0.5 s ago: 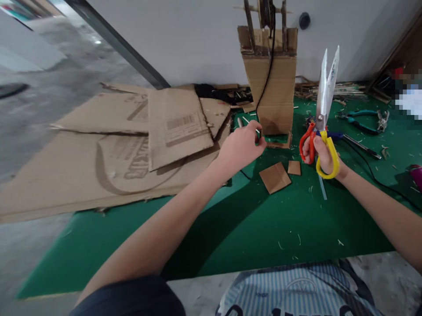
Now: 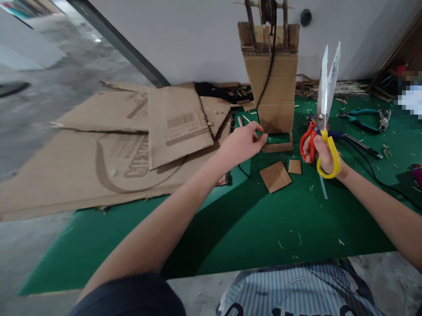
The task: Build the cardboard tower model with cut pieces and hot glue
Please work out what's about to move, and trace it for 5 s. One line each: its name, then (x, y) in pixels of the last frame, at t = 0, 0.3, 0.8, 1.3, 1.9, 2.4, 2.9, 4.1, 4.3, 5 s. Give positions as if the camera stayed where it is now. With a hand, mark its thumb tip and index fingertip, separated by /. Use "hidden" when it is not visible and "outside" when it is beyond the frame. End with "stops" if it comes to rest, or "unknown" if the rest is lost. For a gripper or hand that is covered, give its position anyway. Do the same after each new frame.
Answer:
scissors with red and yellow handles: (321, 121) (322, 121) (322, 121) (321, 121) (321, 121) (318, 127) (306, 134) (291, 142) stops
larger square cardboard piece: (276, 176) (276, 176) (276, 176) (276, 176) (276, 176) (281, 155) (247, 85) (245, 70) stops
left hand: (266, 137)/(263, 134) (268, 152)/(266, 128) (266, 146)/(267, 127) (267, 147)/(268, 125) (271, 152)/(266, 141) (284, 154)/(273, 154) (256, 98)/(246, 100) (232, 92)/(203, 74) (231, 94)/(208, 73) (227, 93)/(195, 85)
right hand: (314, 135)/(307, 154) (313, 135)/(306, 155) (314, 135)/(307, 155) (313, 134)/(307, 153) (312, 135)/(306, 153) (312, 142)/(308, 157) (296, 155)/(304, 162) (286, 165)/(301, 163) stops

